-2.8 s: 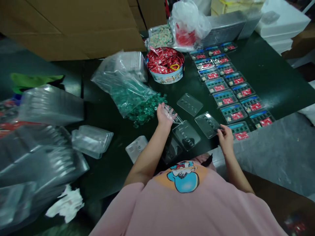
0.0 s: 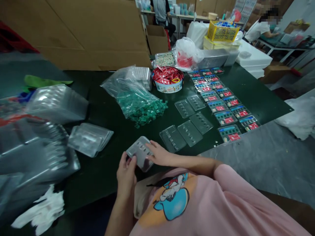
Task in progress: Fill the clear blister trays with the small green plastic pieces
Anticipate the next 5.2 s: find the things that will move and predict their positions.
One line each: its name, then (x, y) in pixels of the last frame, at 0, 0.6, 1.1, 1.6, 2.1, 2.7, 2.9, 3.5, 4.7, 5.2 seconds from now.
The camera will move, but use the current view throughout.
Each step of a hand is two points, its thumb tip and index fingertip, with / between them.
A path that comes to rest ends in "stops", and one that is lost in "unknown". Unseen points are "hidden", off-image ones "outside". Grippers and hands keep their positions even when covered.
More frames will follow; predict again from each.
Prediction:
stack of clear blister trays: (141, 153) (144, 153) (156, 165) (155, 163) (150, 163) (157, 170) (158, 170) (153, 172) (133, 190) (116, 210)
clear blister tray: hidden hidden hidden hidden hidden hidden hidden (164, 160) (169, 140) (169, 140)
right hand: (147, 157)/(144, 144) (151, 151)/(148, 147) (157, 148)/(150, 144) (155, 155)/(148, 146) (156, 151)/(154, 139) (157, 151)/(151, 151) (157, 151)/(153, 151) (157, 149)/(155, 149) (125, 170)/(125, 174) (126, 148)/(125, 150)

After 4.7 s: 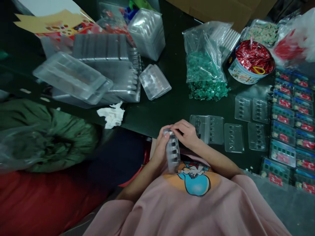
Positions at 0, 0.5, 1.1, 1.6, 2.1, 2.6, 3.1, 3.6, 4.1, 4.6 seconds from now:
stack of clear blister trays: (172, 151) (155, 154) (156, 157) (150, 157) (143, 164) (144, 162) (132, 165) (125, 153) (128, 149) (123, 148)
clear blister tray: hidden hidden hidden (135, 159) (133, 132) (99, 143) stops
clear blister tray: hidden hidden hidden hidden hidden hidden (128, 132) (136, 123) (129, 114) (125, 117)
thin stack of clear blister trays: hidden hidden hidden hidden hidden hidden hidden (147, 89) (142, 93) (138, 96)
left hand: (168, 133)/(171, 129) (143, 143)/(149, 135) (149, 141)/(154, 135) (135, 144)/(143, 137) (127, 152)/(134, 144) (133, 150)/(138, 144) (109, 159)/(119, 151) (110, 137)/(115, 132) (111, 133)/(114, 128) (106, 131)/(109, 126)
right hand: (174, 130)/(171, 132) (177, 108)/(175, 108) (153, 136)/(150, 137) (155, 127)/(153, 129) (148, 113)/(146, 113) (133, 144)/(134, 147) (131, 113)/(131, 114) (134, 106)/(134, 106) (124, 98)/(124, 99) (115, 124)/(110, 120)

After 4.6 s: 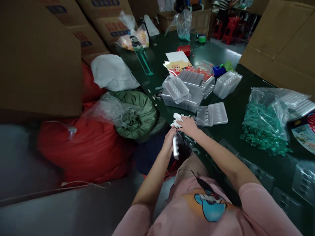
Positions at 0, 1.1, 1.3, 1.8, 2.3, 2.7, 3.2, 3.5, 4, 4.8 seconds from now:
stack of clear blister trays: (176, 146) (178, 154) (178, 152) (179, 149) (194, 159) (219, 180) (223, 190) (223, 188) (224, 188) (187, 163)
thin stack of clear blister trays: (204, 116) (204, 116) (203, 115) (204, 113) (211, 107) stops
left hand: (176, 129)/(176, 126) (175, 137)/(177, 134) (174, 135)/(177, 132) (175, 132)/(178, 130) (189, 140)/(193, 138) (226, 158)/(228, 158) (232, 165)/(234, 166) (234, 165)/(235, 164) (231, 165)/(234, 164) (183, 144)/(187, 145)
right hand: (180, 126)/(178, 122) (183, 132)/(183, 125) (200, 121)/(201, 115) (209, 120)/(214, 114) (210, 127)/(210, 120) (231, 158)/(229, 155) (237, 166)/(233, 168) (236, 165)/(234, 165) (236, 166)/(234, 167) (212, 124)/(209, 121)

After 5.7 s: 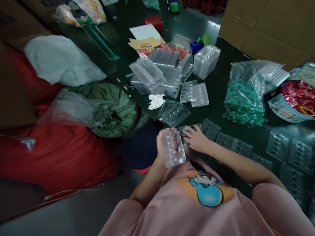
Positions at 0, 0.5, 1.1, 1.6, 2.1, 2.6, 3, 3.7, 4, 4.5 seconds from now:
stack of clear blister trays: (173, 147) (180, 154) (185, 149) (183, 144) (183, 141) (197, 158) (189, 152) (183, 157) (187, 159) (193, 161)
clear blister tray: (209, 129) (209, 129) (215, 125) (210, 123) (207, 130) (211, 129) stops
clear blister tray: (189, 133) (187, 124) (191, 119) stops
clear blister tray: hidden hidden hidden hidden hidden hidden (201, 151) (197, 124) (196, 123) (207, 127)
left hand: (162, 132)/(168, 130) (173, 133)/(179, 133) (181, 130)/(186, 128) (180, 125)/(185, 122) (180, 121)/(187, 121) (199, 138)/(203, 138) (186, 133)/(191, 133) (176, 135)/(182, 134) (182, 136)/(188, 135) (193, 139)/(196, 141)
right hand: (188, 144)/(184, 139) (192, 129)/(189, 124) (208, 135)/(204, 129) (201, 122)/(199, 115) (199, 144)/(198, 141) (203, 137)/(199, 138) (211, 133)/(209, 132) (207, 111)/(204, 112) (207, 109)/(204, 111) (197, 138)/(192, 138)

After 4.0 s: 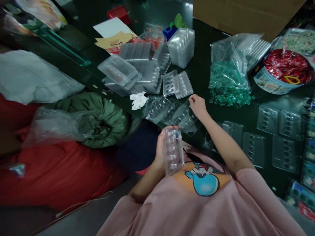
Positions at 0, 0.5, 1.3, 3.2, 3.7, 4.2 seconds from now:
stack of clear blister trays: (174, 151) (180, 152) (180, 150) (226, 134) (255, 155) (239, 157)
left hand: (164, 130)/(172, 129) (177, 131)/(181, 132) (172, 129)/(180, 128) unknown
right hand: (191, 99)/(189, 101) (180, 129)/(176, 130) (215, 115)/(211, 114) (234, 121)/(230, 118) (278, 140)/(278, 142) (260, 140)/(253, 138)

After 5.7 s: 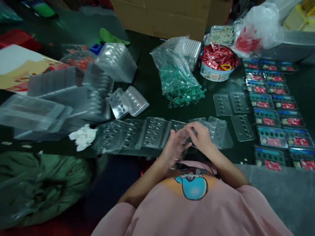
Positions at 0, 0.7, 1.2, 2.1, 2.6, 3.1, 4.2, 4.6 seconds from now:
left hand: (175, 129)/(187, 130) (124, 128)/(122, 119) (160, 111)/(161, 103) (199, 87)/(202, 86) (216, 88)/(220, 83) (214, 94)/(217, 91) (214, 93)/(217, 93) (215, 95)/(217, 95)
right hand: (190, 128)/(187, 130) (188, 121)/(185, 120) (220, 112)/(221, 106) (206, 91)/(203, 88) (219, 83)/(217, 87) (221, 93)/(219, 91) (218, 96)/(216, 95) (218, 97)/(216, 95)

